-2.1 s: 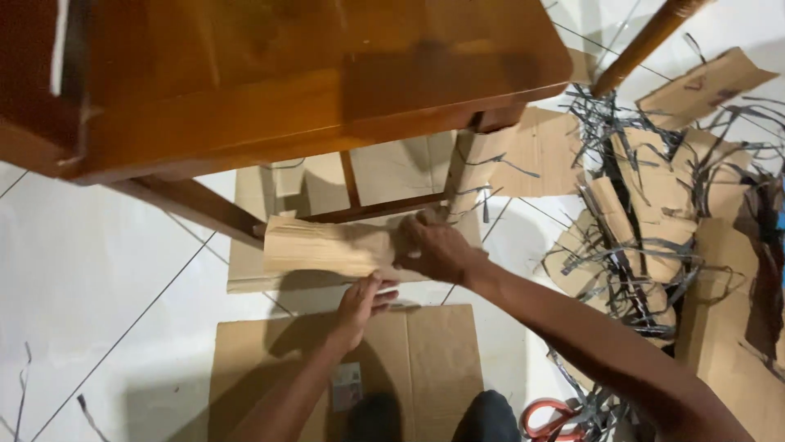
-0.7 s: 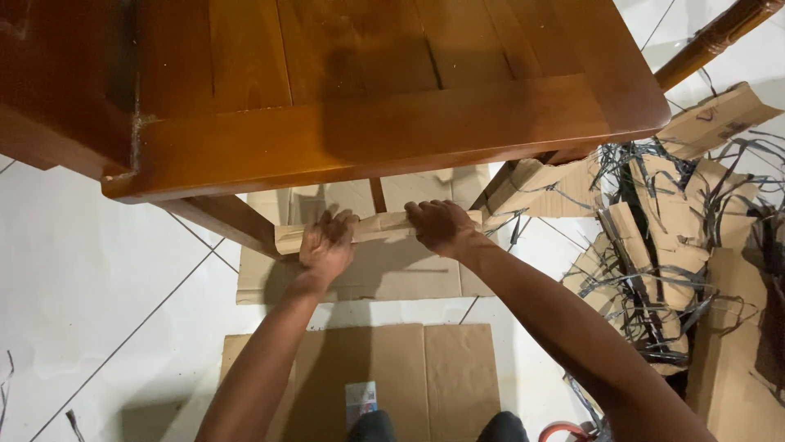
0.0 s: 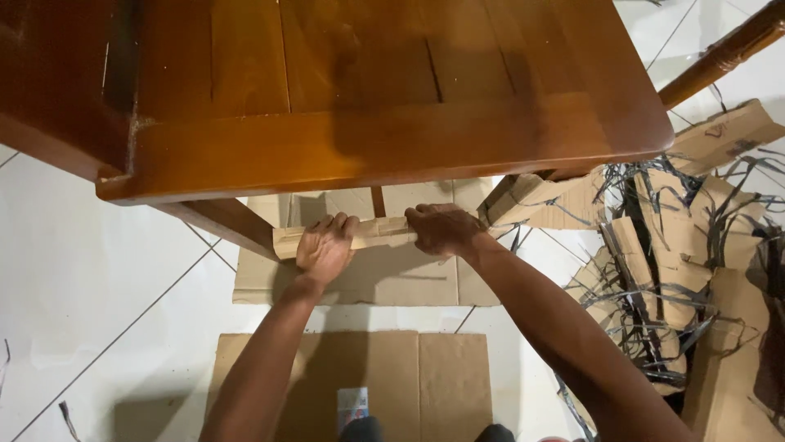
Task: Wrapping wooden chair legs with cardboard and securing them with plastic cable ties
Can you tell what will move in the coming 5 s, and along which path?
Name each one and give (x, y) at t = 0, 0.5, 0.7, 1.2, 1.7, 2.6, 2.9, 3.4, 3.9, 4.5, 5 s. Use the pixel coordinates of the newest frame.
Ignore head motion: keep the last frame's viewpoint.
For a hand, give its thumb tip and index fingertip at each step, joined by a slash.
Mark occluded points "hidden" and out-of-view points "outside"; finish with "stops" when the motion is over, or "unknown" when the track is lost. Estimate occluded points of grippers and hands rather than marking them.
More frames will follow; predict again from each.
long folded brown cardboard strip: (378, 232) (381, 232) (383, 231) (382, 233) (382, 231) (353, 231) (372, 231) stops
thin black plastic tie: hidden hidden hidden hidden hidden hidden hidden hidden hidden (612, 331) (590, 334)
thin black plastic tie: hidden hidden hidden hidden hidden hidden hidden (563, 350) (536, 374) (460, 336) (460, 336)
left hand: (354, 249)/(348, 233) (348, 245)/(347, 233) (351, 248)/(350, 234) (361, 243)/(363, 224) (367, 246)/(365, 227) (422, 241)/(417, 217) (452, 275)/(460, 227) (542, 371)/(546, 357) (551, 369)/(553, 359) (544, 358)/(546, 350) (577, 344)/(565, 336)
right hand: (418, 241)/(414, 224) (424, 242)/(422, 210) (434, 238)/(425, 209) (431, 240)/(424, 217) (430, 235)/(434, 223) (524, 332)/(523, 304) (600, 381)/(604, 362) (603, 396)/(604, 373) (576, 416)/(565, 398) (603, 352)/(615, 334) (562, 380)/(561, 347)

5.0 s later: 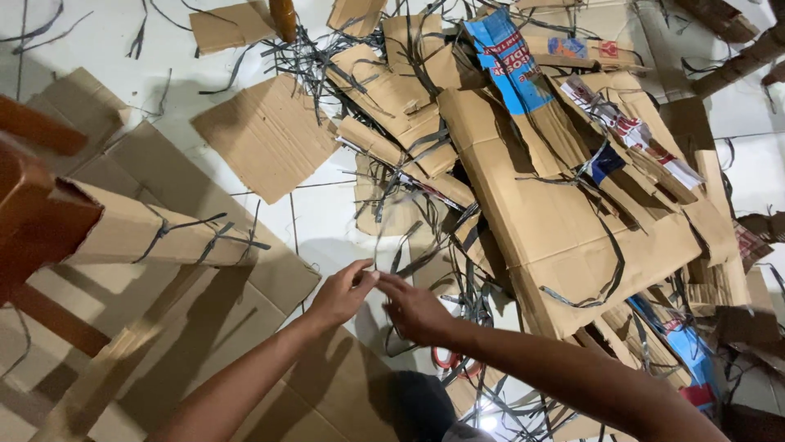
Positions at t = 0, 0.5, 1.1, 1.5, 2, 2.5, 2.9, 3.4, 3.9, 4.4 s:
long folded brown cardboard strip: (123, 350) (123, 350) (123, 350) (118, 369) (110, 362) (105, 366) (99, 372) (95, 378) stops
thin black plastic tie: (378, 252) (342, 286) (306, 336) (255, 312) (238, 289) (204, 295) (210, 289) (176, 285) (175, 285) (159, 279)
left hand: (373, 272)/(371, 265) (346, 314)/(344, 313) (292, 373)/(294, 359) (202, 292)/(184, 279) (192, 284)/(167, 289) (198, 287)/(171, 286) (176, 296)/(153, 301) (156, 287)/(159, 290) (168, 284)/(170, 292) (163, 292)/(161, 296)
right hand: (386, 309)/(367, 284) (363, 322)/(358, 323) (326, 349)/(332, 344) (252, 317)/(263, 315) (223, 283)/(220, 278) (198, 287)/(203, 283) (206, 283)/(211, 279) (173, 288)/(194, 300) (167, 284)/(184, 290) (149, 265)/(163, 267)

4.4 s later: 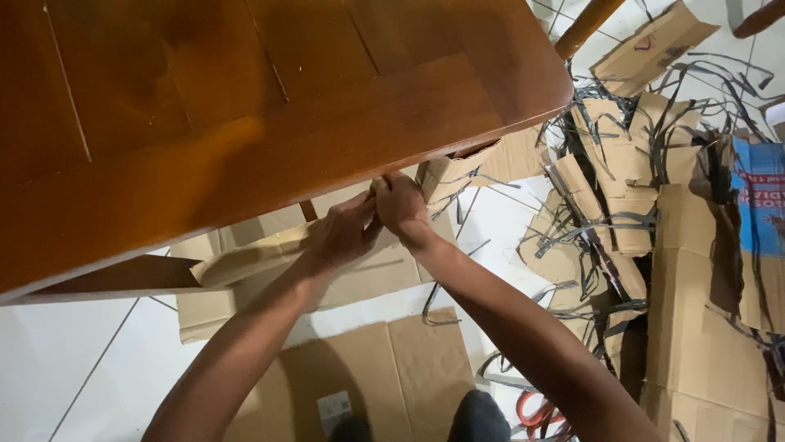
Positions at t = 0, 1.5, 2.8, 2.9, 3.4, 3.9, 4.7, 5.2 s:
thin black plastic tie: (378, 196) (401, 214) (401, 211) (400, 208) (397, 213) (395, 211) (399, 216) (393, 220)
left hand: (385, 209)/(382, 211) (400, 208)/(396, 211) (396, 213)/(394, 213) (398, 214)/(393, 212) (394, 212)/(390, 210) (393, 206)/(385, 208) (393, 186)/(390, 192) (387, 177)/(389, 189)
right hand: (372, 180)/(374, 187) (397, 251)/(407, 223) (413, 220)/(415, 230) (408, 217)/(407, 229) (404, 224)/(399, 239) (404, 217)/(393, 214) (404, 243)/(405, 237) (406, 238)/(400, 242)

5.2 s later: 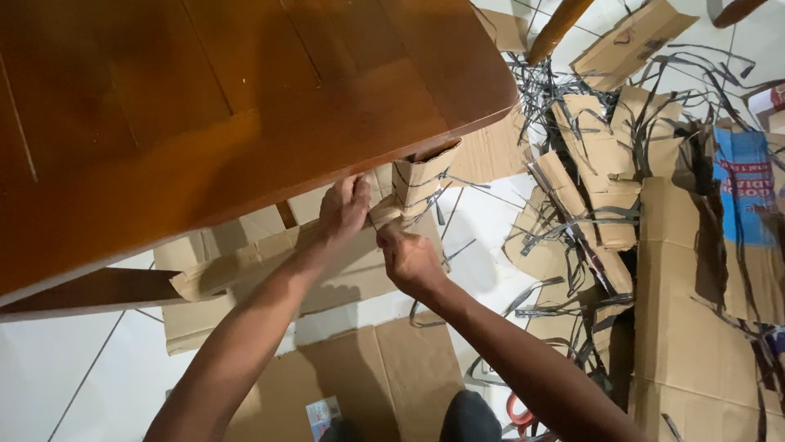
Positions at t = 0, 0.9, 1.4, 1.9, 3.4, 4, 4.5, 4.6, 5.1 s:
left hand: (365, 181)/(369, 193) (360, 211)/(359, 218) (363, 219)/(366, 215) (365, 220)/(362, 218) (359, 217)/(360, 215) (367, 224)/(365, 220) (356, 209)/(351, 213) stops
right hand: (386, 241)/(380, 245) (362, 233)/(360, 227) (369, 222)/(369, 227) (375, 226)/(379, 235) (375, 224)/(364, 224) (374, 227)/(369, 230) (379, 229)/(385, 231) (385, 235)/(386, 238) (378, 237)/(377, 236)

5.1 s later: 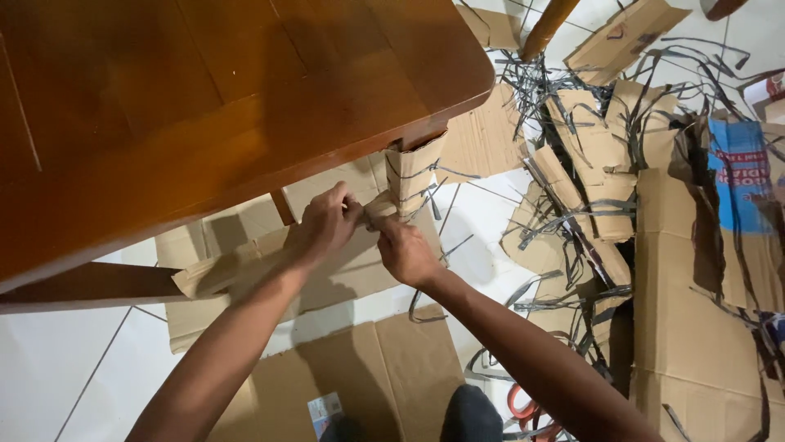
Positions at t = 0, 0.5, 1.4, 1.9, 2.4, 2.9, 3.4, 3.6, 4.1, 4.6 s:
long folded brown cardboard strip: (282, 246) (282, 246) (281, 242) (284, 246) (298, 241) (303, 232) (291, 242) stops
thin black plastic tie: (411, 313) (411, 313) (412, 276) (387, 287) (326, 309) (313, 281) (286, 235) (269, 236) (268, 239) (269, 251)
left hand: (354, 206)/(345, 211) (354, 208)/(346, 209) (348, 231)/(334, 214) (312, 256)/(304, 222) (284, 268)/(271, 237) (287, 252)/(280, 237) (286, 261)/(271, 239) (277, 256)/(263, 246) (276, 261)/(257, 247) (266, 249)/(267, 242)
right hand: (374, 232)/(373, 232) (390, 242)/(380, 241) (437, 284)/(439, 287) (410, 292)/(415, 295) (348, 311)/(354, 312) (329, 280)/(330, 284) (306, 252)/(300, 248) (289, 253)/(286, 248) (282, 248)/(281, 249) (279, 256)/(288, 259)

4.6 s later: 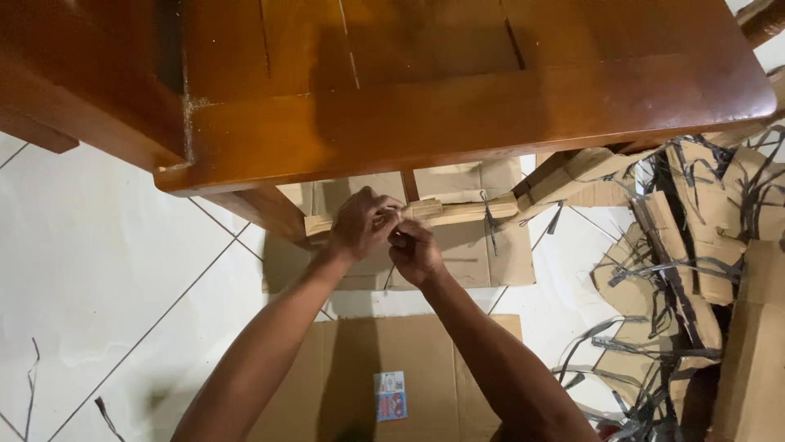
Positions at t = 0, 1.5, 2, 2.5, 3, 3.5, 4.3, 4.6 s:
right hand: (397, 223)/(404, 228) (392, 224)/(400, 228) (402, 238)/(392, 241) (396, 220)/(398, 223) (394, 234)/(391, 229) (405, 217)/(412, 218) (400, 226)/(391, 230) (399, 216)/(392, 224)

